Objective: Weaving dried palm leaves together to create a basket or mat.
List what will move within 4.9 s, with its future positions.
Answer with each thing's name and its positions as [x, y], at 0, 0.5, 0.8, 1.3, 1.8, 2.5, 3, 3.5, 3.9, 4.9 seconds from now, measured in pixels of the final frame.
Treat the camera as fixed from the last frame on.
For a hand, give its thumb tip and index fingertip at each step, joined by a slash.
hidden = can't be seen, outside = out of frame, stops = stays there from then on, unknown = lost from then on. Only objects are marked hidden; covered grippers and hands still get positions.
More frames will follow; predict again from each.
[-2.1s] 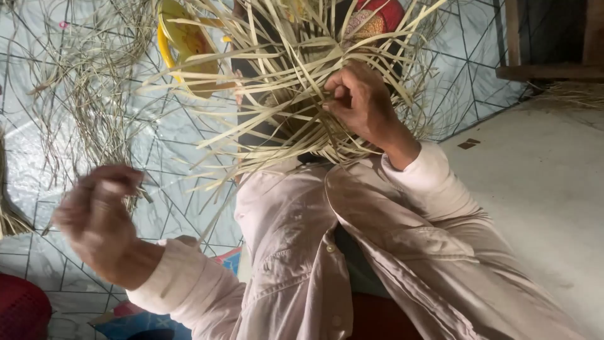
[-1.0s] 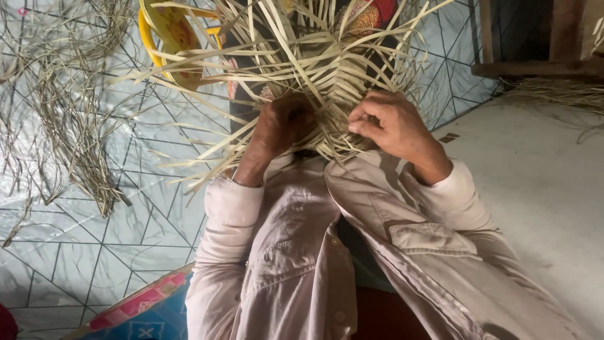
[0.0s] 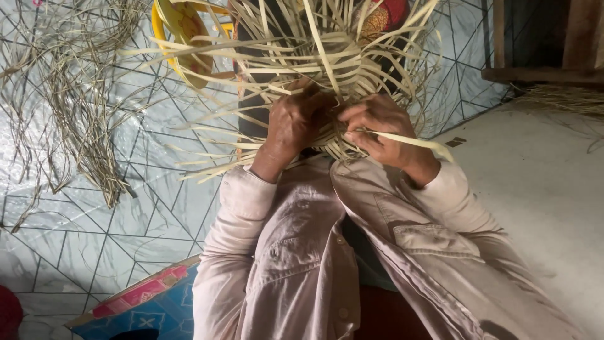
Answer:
partly woven palm leaf basket: [340, 81] [347, 78] [348, 78] [350, 74] [348, 71] [342, 75] [346, 77] [348, 75] [345, 73] [342, 77]
left hand: [334, 103]/[336, 103] [332, 110]/[327, 112] [336, 114]/[340, 107] [337, 113]/[332, 106] [335, 105]/[326, 100] [309, 100]/[312, 103] [318, 108]/[316, 96] [337, 110]/[336, 102] [338, 115]/[340, 116] [326, 100]/[328, 109]
right hand: [343, 134]/[348, 132] [344, 137]/[348, 136] [347, 137]/[349, 137] [350, 138]/[349, 137] [342, 143]/[342, 139] [353, 148]/[342, 143] [517, 129]/[504, 121] [344, 129]/[349, 132] [345, 93]/[348, 103] [344, 125]/[352, 127]

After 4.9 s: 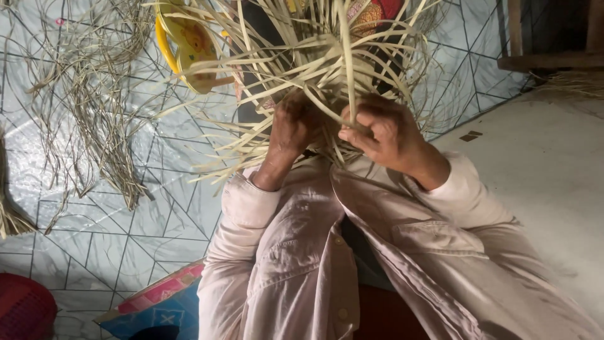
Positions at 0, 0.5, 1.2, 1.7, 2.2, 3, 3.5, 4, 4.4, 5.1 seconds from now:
left hand: [321, 103]/[324, 112] [332, 115]/[326, 120] [345, 120]/[333, 116] [322, 113]/[327, 108] [320, 100]/[319, 116] [338, 107]/[339, 97] [299, 53]/[301, 48] [128, 35]/outside [217, 152]/[227, 149] [332, 97]/[319, 101]
right hand: [339, 128]/[347, 130] [375, 120]/[376, 122] [340, 94]/[340, 95] [356, 105]/[364, 104] [354, 119]/[356, 114] [344, 148]/[351, 128] [349, 132]/[349, 128] [348, 129]/[352, 124] [346, 133]/[356, 126] [342, 141]/[344, 122]

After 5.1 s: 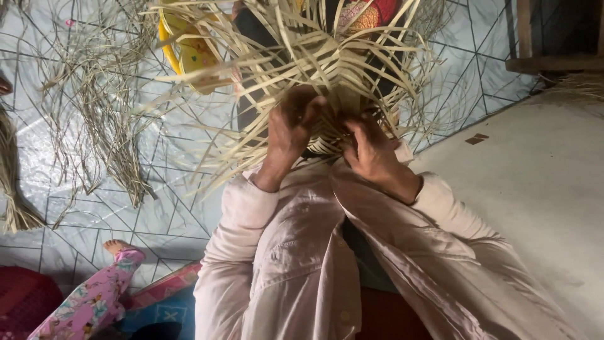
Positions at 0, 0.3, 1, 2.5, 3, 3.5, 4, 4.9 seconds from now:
partly woven palm leaf basket: [336, 79] [339, 74] [333, 81] [334, 84] [330, 84] [326, 84] [322, 84] [329, 85]
left hand: [333, 98]/[319, 101] [340, 98]/[321, 99] [324, 125]/[324, 103] [318, 104]/[327, 111] [319, 106]/[325, 113] [339, 118]/[331, 108] [331, 100]/[322, 116] [303, 99]/[312, 113]
right hand: [342, 142]/[344, 123] [343, 141]/[341, 123] [350, 110]/[350, 74] [412, 165]/[410, 143] [341, 81]/[336, 85] [319, 81]/[328, 80] [334, 97]/[341, 87] [314, 89]/[307, 77]

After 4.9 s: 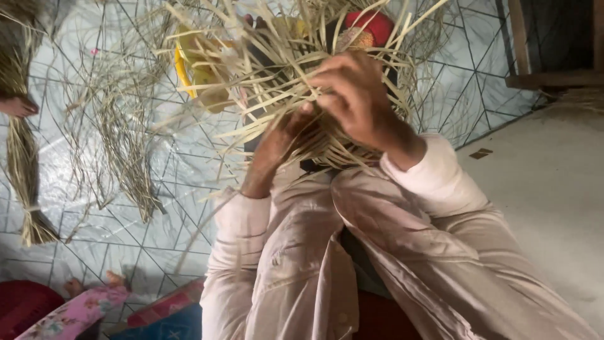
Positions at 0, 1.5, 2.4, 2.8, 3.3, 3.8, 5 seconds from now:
partly woven palm leaf basket: [328, 94] [322, 100] [322, 104] [320, 103] [318, 103] [321, 104] [326, 104]
left hand: [305, 109]/[314, 123] [316, 137]/[319, 128] [316, 136]/[317, 129] [312, 135]/[311, 122] [306, 131]/[306, 136] [305, 134]/[306, 132] [315, 140]/[313, 120]
right hand: [314, 98]/[307, 87] [338, 113]/[341, 107] [349, 109]/[337, 101] [337, 111]/[329, 111] [335, 125]/[339, 124] [327, 119]/[341, 129] [352, 110]/[346, 96]

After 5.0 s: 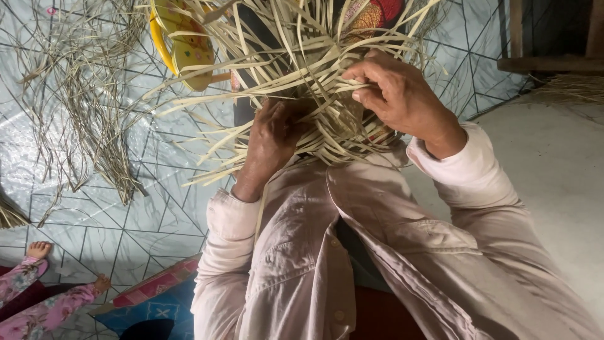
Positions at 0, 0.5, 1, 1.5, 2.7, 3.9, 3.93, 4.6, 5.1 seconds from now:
left hand: [312, 125]/[312, 104] [190, 143]/[175, 129] [300, 143]/[311, 124] [316, 109]/[319, 104] [326, 108]/[320, 106] [313, 117]/[314, 108] [312, 117]/[314, 109] [312, 118]/[313, 110] [311, 112]/[311, 105]
right hand: [355, 95]/[349, 79] [349, 101]/[343, 76] [318, 99]/[320, 104] [332, 104]/[338, 105] [341, 99]/[321, 79] [301, 113]/[304, 104] [301, 112]/[302, 101] [302, 101]/[308, 96] [319, 119]/[322, 118]

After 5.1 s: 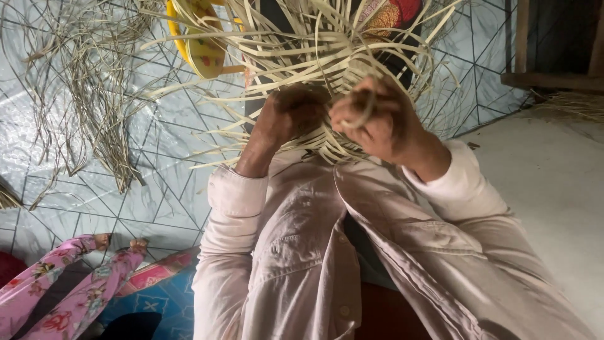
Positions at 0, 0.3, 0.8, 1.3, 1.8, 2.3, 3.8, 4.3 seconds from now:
left hand: [324, 110]/[325, 104] [331, 104]/[332, 106] [332, 106]/[328, 106] [335, 103]/[328, 101] [329, 110]/[331, 99] [341, 115]/[332, 109] [336, 103]/[334, 101] [333, 110]/[333, 108]
right hand: [333, 118]/[336, 117] [341, 126]/[343, 135] [344, 129]/[341, 133] [353, 146]/[351, 145] [350, 117]/[362, 116] [344, 77]/[341, 91] [323, 84]/[330, 73] [327, 85]/[336, 82]

